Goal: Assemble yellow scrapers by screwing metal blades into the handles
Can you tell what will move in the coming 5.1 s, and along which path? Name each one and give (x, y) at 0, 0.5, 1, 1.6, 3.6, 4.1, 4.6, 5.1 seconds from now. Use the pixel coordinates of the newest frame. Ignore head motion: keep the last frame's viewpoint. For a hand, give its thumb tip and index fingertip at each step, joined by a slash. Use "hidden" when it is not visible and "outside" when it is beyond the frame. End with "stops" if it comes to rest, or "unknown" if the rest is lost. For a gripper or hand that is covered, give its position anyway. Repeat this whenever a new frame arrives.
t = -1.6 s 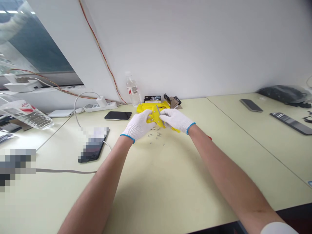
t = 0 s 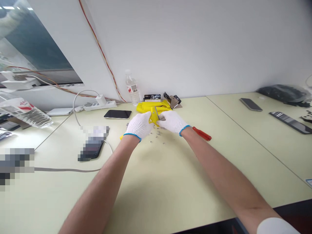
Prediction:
yellow scraper with metal blade: (154, 116) (150, 117) (148, 117) (148, 113) (156, 113) (159, 113) (158, 109) (156, 111)
right hand: (160, 113)/(162, 126) (170, 116)/(167, 116) (185, 125)/(181, 126) (181, 129)/(178, 127) (160, 116)/(160, 112) (162, 115)/(161, 112) (164, 112)/(161, 116) (164, 111)/(162, 120)

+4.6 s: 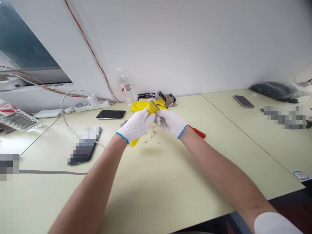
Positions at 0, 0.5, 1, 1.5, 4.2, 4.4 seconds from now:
yellow scraper with metal blade: (152, 109) (150, 111) (151, 112) (151, 113) (132, 111) (132, 103)
red-handled screwdriver: (193, 128) (193, 128) (193, 128) (193, 128) (198, 117) (181, 115)
left hand: (154, 116)/(150, 121) (154, 118)/(149, 124) (154, 119)/(150, 123) (154, 120)/(147, 125) (138, 109)/(133, 95) (137, 109)/(116, 87)
right hand: (158, 111)/(155, 115) (158, 110)/(156, 119) (158, 111)/(156, 115) (157, 113)/(157, 115) (199, 120)/(197, 127) (189, 114)/(185, 122)

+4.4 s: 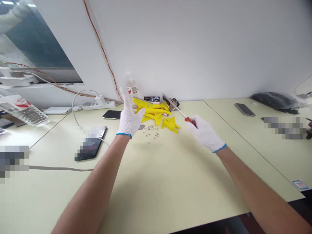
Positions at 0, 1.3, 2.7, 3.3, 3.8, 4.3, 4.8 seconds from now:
yellow scraper with metal blade: (139, 105) (140, 109) (145, 110) (145, 113) (143, 112) stops
red-handled screwdriver: (186, 119) (174, 127) (175, 132) stops
left hand: (143, 111)/(125, 90) (146, 114)/(141, 120) (146, 112)/(146, 115) (148, 118)/(144, 122) stops
right hand: (192, 119)/(187, 126) (176, 131)/(179, 136) (176, 131)/(177, 142) (173, 135)/(178, 141) (174, 134)/(175, 138) (173, 134)/(175, 140) (175, 136)/(177, 142)

